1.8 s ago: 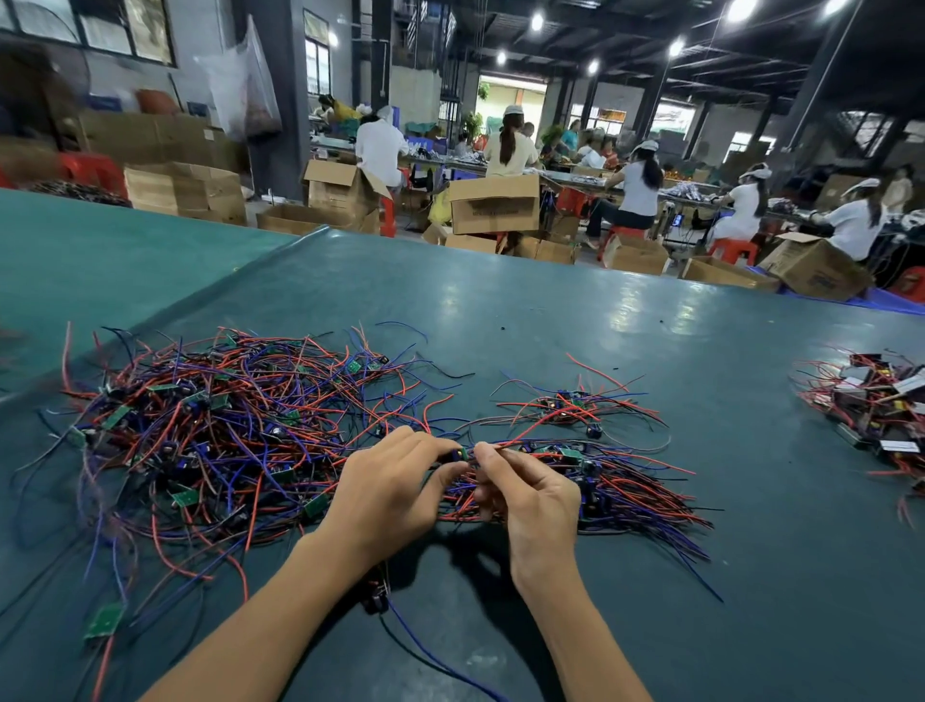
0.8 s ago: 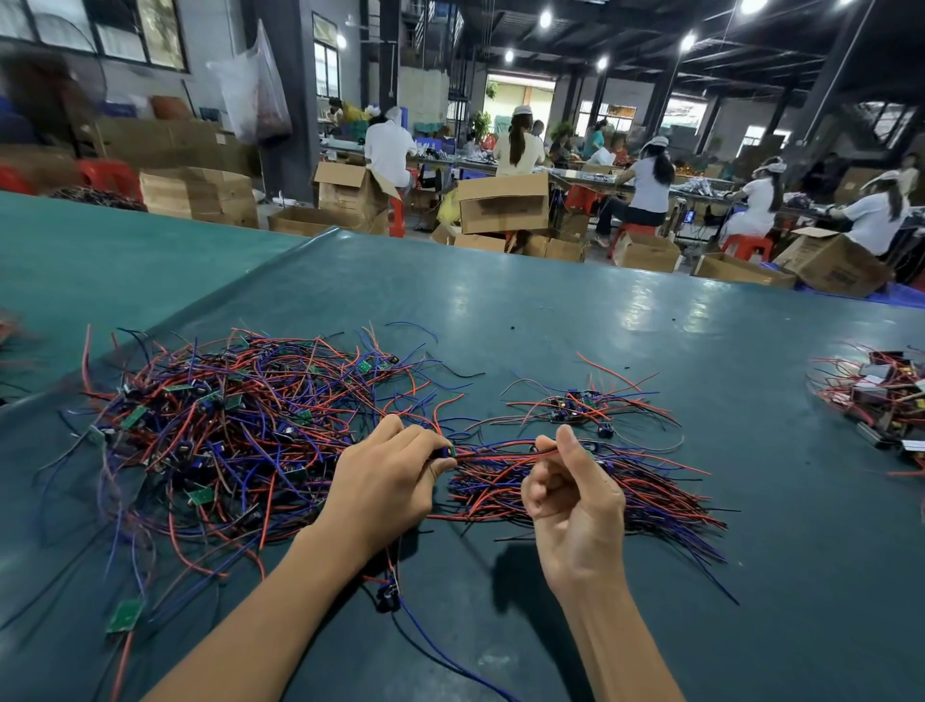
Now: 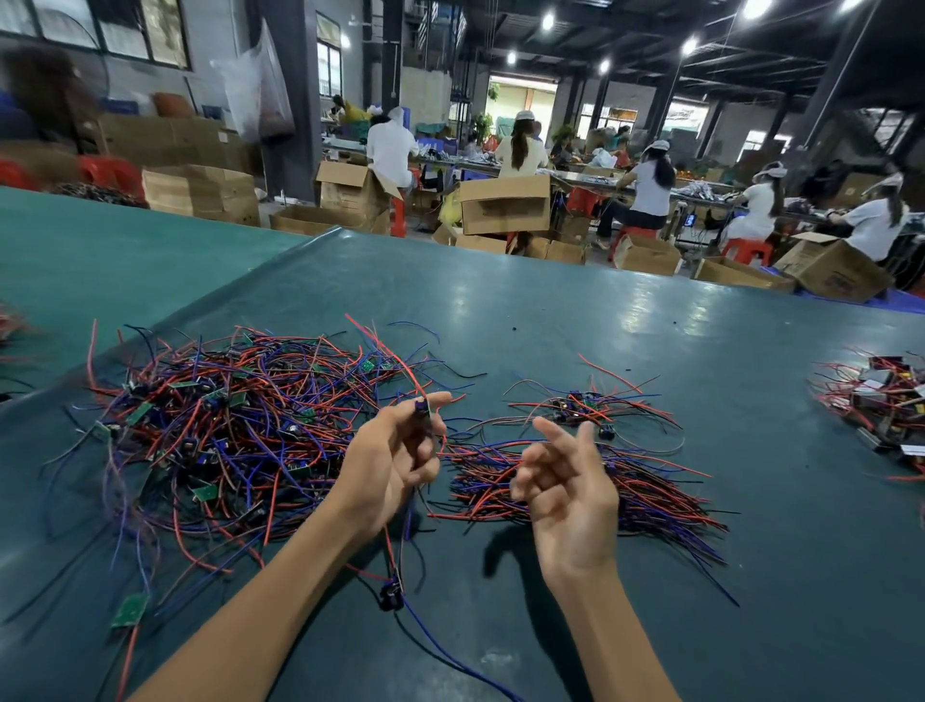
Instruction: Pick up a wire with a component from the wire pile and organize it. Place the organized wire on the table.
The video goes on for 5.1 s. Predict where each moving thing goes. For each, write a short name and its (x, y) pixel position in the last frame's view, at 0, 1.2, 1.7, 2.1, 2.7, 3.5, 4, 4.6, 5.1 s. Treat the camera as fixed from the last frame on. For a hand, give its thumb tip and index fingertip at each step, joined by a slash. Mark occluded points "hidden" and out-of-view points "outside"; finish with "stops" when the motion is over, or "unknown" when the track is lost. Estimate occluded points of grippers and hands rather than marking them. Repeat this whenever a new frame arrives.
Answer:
small circuit board with red and blue wires: (422, 410) (424, 416) (433, 421) (442, 413) (478, 438) (590, 449) (589, 461) stops
left hand: (415, 405)/(449, 401) (421, 403)/(434, 425) (433, 410)/(444, 429) (441, 415)/(442, 416) (470, 449)/(464, 456) (447, 432)/(452, 412) (443, 439)/(446, 435) (363, 377)/(369, 365) (372, 364)/(358, 367)
right hand: (580, 426)/(528, 425) (449, 482)/(442, 516) (485, 500)/(501, 579) (596, 491)/(559, 560) (464, 450)/(456, 447) (584, 429)/(596, 448) (616, 438)/(655, 475) (414, 495)/(444, 529) (416, 493)/(447, 529)

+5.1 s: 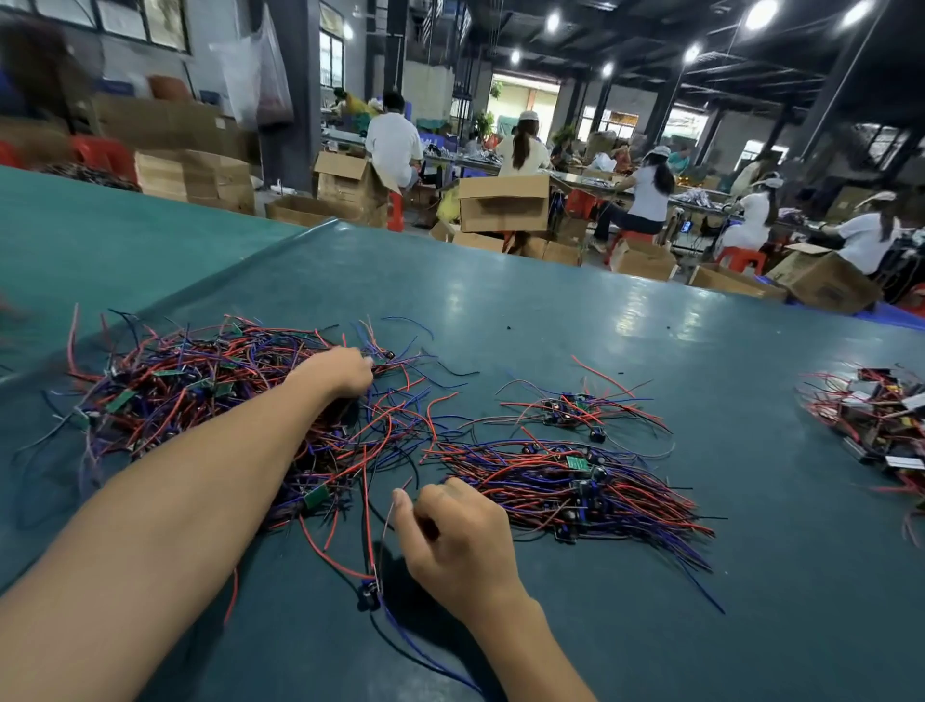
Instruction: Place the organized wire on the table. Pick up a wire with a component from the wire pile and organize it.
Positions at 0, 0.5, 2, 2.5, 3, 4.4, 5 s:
small circuit board with red and blue wires: (369, 368) (367, 365) (450, 488) (440, 480) (399, 427) (388, 429) (412, 436)
left hand: (363, 359)/(349, 361) (370, 362)/(358, 354) (460, 484)/(446, 497) (452, 478)/(429, 493) (400, 418)/(392, 429) (396, 413)/(393, 429) (417, 445)/(405, 442)
right hand: (403, 491)/(434, 528) (409, 485)/(438, 524) (469, 419)/(461, 443) (490, 362)/(488, 368) (433, 417)/(408, 449) (490, 517)/(492, 556) (428, 491)/(416, 494)

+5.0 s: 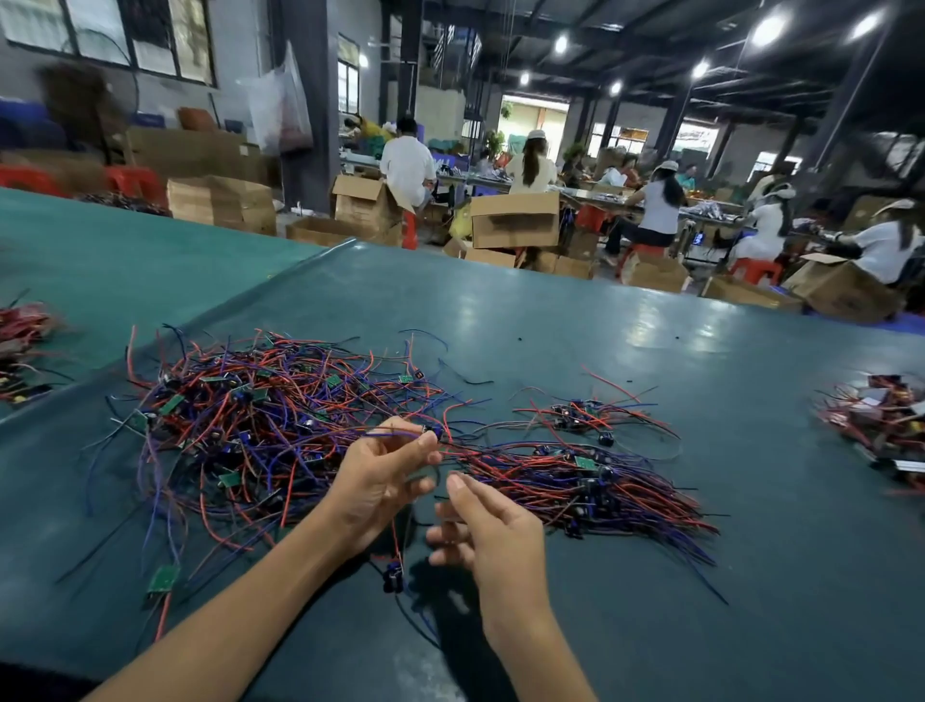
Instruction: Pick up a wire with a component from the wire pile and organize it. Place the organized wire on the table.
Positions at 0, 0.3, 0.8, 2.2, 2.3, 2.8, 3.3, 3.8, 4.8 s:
small circuit board with red and blue wires: (432, 433) (442, 436) (449, 437) (583, 465) hidden hidden hidden hidden hidden
small circuit board with red and blue wires: (344, 490) (344, 490) (344, 490) (344, 490) (344, 490) (345, 501) (379, 441) (441, 399) (433, 439)
left hand: (437, 442)/(426, 439) (440, 457)/(445, 435) (441, 454)/(448, 416) (369, 411)/(363, 400) (386, 423)/(369, 407) (366, 517)/(343, 486) (398, 434)/(380, 432) (437, 392)/(453, 389) (439, 422)/(451, 439)
right hand: (447, 483)/(436, 485) (442, 448)/(427, 455) (442, 454)/(435, 443) (617, 451)/(619, 465) (571, 458)/(575, 471) (499, 489)/(505, 502) (497, 489)/(505, 501) (518, 471)/(510, 488) (434, 441)/(437, 480)

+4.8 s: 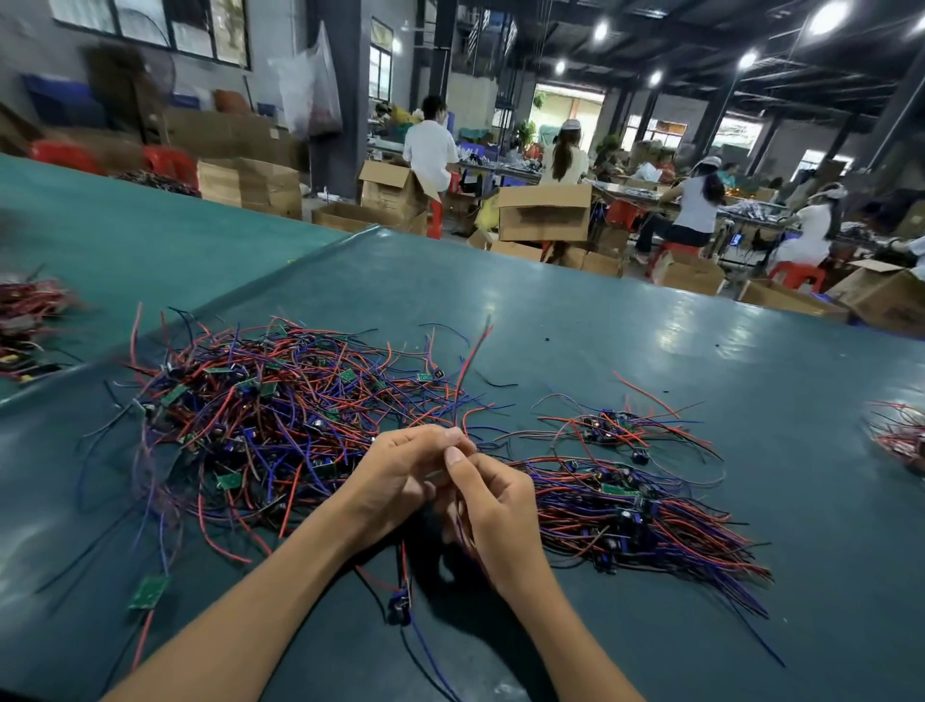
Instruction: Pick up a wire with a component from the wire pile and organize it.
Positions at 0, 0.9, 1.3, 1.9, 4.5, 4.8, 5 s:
small circuit board with red and blue wires: (451, 452) (455, 472) (451, 473) (467, 442) hidden (617, 473) hidden
left hand: (458, 432)/(471, 451) (447, 363)/(457, 372) (455, 333)/(445, 367) (473, 443)/(472, 479) unknown
right hand: (452, 454)/(453, 496) (453, 464)/(449, 512) (450, 463)/(445, 511) (471, 433)/(444, 471) unknown

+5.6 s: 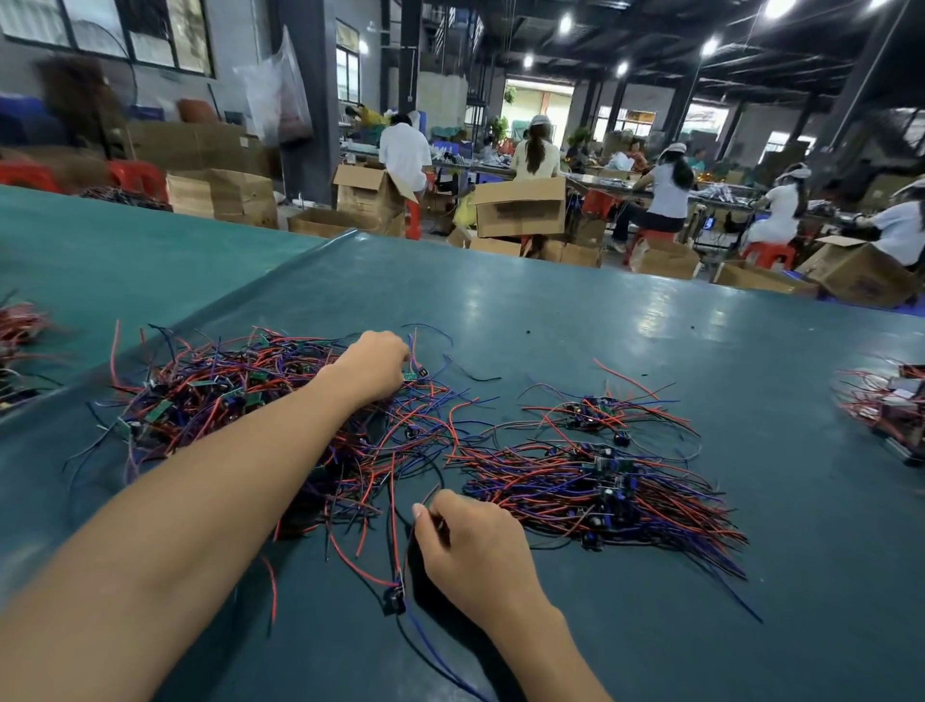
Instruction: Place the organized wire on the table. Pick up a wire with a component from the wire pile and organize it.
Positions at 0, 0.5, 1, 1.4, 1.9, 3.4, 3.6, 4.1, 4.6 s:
small circuit board with red and blue wires: (412, 375) (415, 389) (396, 287) (419, 356) (437, 398) (465, 414) (472, 418) (478, 420) (481, 426)
left hand: (388, 366)/(396, 368) (415, 396)/(419, 396) (398, 284)/(406, 279) (422, 369)/(444, 343) (442, 387)/(474, 391) (466, 409)/(474, 413) (472, 413)/(488, 418) (475, 418)/(497, 420) (477, 420)/(499, 431)
right hand: (415, 505)/(442, 535) (414, 506)/(441, 536) (411, 502)/(430, 521) (406, 513)/(429, 532) (466, 464)/(458, 451) (463, 400)/(462, 403) (479, 384)/(474, 391) (509, 341)/(511, 360) (536, 331)/(538, 343)

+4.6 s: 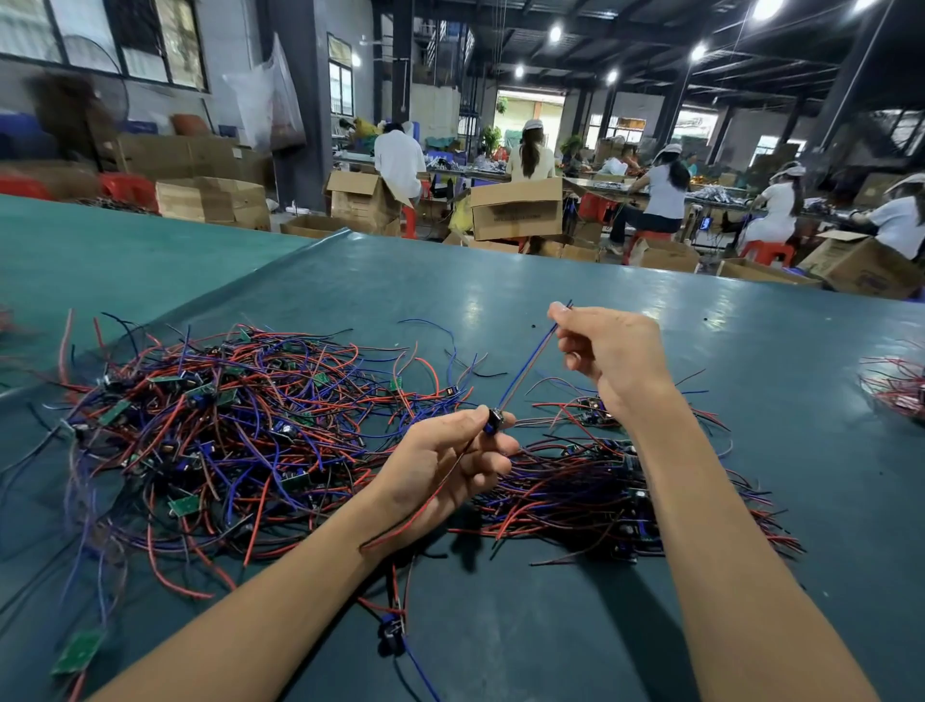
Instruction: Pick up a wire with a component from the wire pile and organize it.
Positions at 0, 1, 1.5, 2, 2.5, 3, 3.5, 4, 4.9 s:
small circuit board with red and blue wires: (491, 421) (432, 373) (434, 384) (475, 373) (471, 385) (488, 342) (548, 307) (598, 407) (599, 407)
left hand: (487, 413)/(513, 425) (427, 363)/(450, 373) (431, 375)/(445, 386) (472, 380)/(485, 376) (482, 387)/(471, 392) (454, 372)/(461, 382) (453, 376)/(464, 390) (484, 405)/(487, 417) (394, 334)/(403, 334)
right hand: (551, 312)/(553, 326) (432, 401)/(434, 416) (453, 464)/(466, 483) (484, 358)/(490, 370) (461, 379)/(470, 390) (485, 320)/(460, 350) (556, 286)/(532, 309) (589, 391)/(588, 398) (419, 405)/(419, 421)

